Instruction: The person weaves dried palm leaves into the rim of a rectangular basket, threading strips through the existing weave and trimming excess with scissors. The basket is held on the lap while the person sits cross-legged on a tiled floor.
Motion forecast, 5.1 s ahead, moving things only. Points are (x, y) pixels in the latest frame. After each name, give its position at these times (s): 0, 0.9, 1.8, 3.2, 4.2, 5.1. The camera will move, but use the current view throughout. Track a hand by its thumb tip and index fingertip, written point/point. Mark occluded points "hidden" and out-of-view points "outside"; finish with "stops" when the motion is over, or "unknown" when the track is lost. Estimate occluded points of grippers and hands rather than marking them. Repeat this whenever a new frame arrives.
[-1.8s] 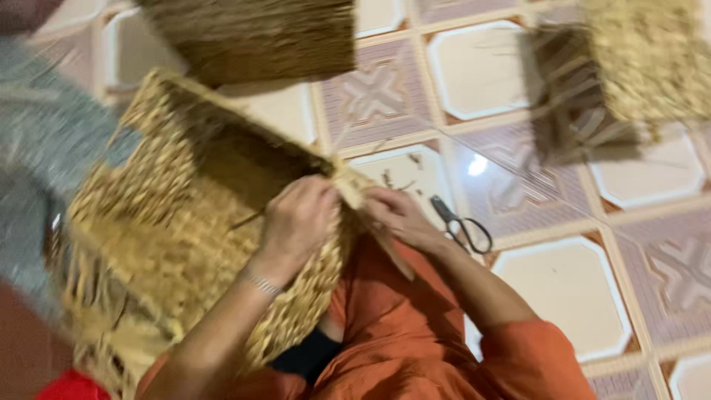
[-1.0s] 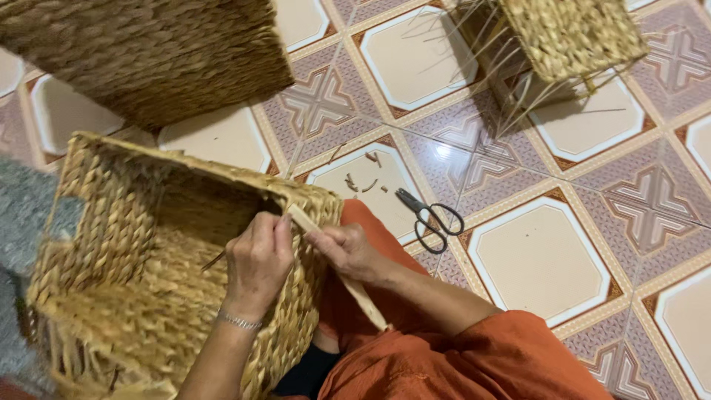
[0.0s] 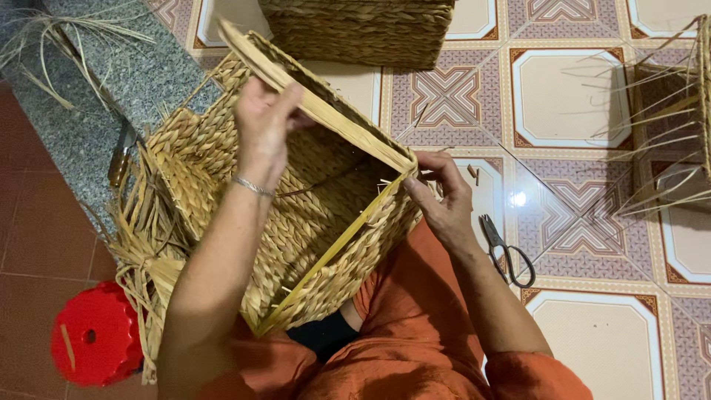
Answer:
pale dried leaf strip: (313, 106) (352, 132) (372, 137) (430, 226) (311, 136) (338, 129)
left hand: (295, 81)/(282, 77) (376, 155)/(377, 143) (396, 167)/(399, 149) (397, 194)/(389, 186) (356, 151)/(356, 137) (330, 132)/(344, 146)
right hand: (408, 180)/(412, 160) (412, 175)/(425, 155) (408, 185)/(416, 172) (423, 204)/(417, 211) (409, 173)/(416, 141) (401, 183)/(422, 143)

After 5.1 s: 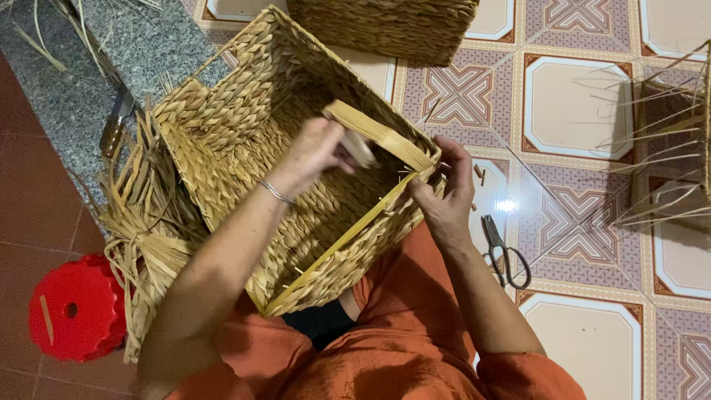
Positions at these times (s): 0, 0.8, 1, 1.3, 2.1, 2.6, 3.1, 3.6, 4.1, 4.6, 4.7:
pale dried leaf strip: (353, 120) (374, 137) (380, 133) (375, 135) (398, 154) (420, 207) (413, 213) (406, 247) (405, 257) (341, 121) (344, 125)
left hand: (346, 122)/(358, 138) (397, 175)/(398, 141) (404, 174)/(407, 143) (402, 170)/(407, 147) (401, 165)/(406, 155) (407, 187)/(413, 165) (408, 173)/(402, 178) (399, 187)/(391, 190) (403, 195)/(396, 186) (360, 131)/(361, 124) (347, 123)/(322, 105)
right hand: (415, 179)/(440, 139) (412, 180)/(439, 137) (413, 180)/(446, 148) (411, 183)/(426, 178) (415, 192)/(427, 192) (447, 265)/(451, 267) (431, 232)/(426, 210) (401, 227)/(411, 245) (398, 245)/(416, 252) (416, 179)/(432, 145) (413, 179)/(432, 144)

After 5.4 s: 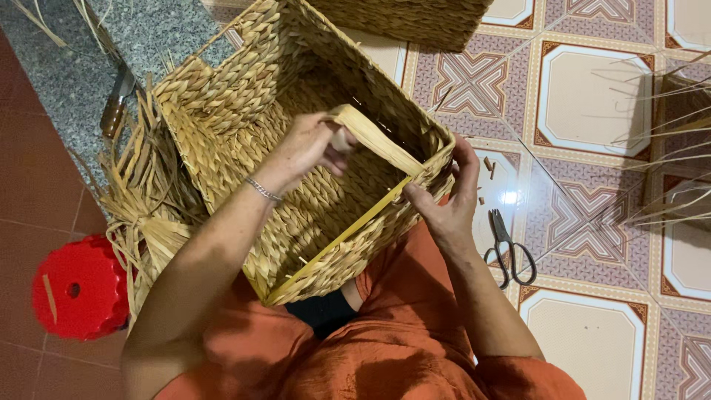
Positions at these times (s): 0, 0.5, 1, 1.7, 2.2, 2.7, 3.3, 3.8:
pale dried leaf strip: (361, 128) (368, 138) (387, 136) (388, 138) (389, 139) (408, 165) (412, 159) (416, 187)
left hand: (339, 125)/(352, 138) (397, 179)/(399, 153) (395, 182)/(398, 164) (401, 182)/(406, 155) (398, 175)/(406, 159) (402, 176)/(410, 163) (409, 178)/(415, 154) (391, 194)/(381, 161)
right hand: (410, 189)/(455, 138) (410, 186)/(458, 137) (409, 188)/(462, 134) (408, 187)/(419, 179) (409, 187)/(416, 189) (431, 207)/(436, 208) (423, 204)/(426, 203) (441, 215)/(435, 224)

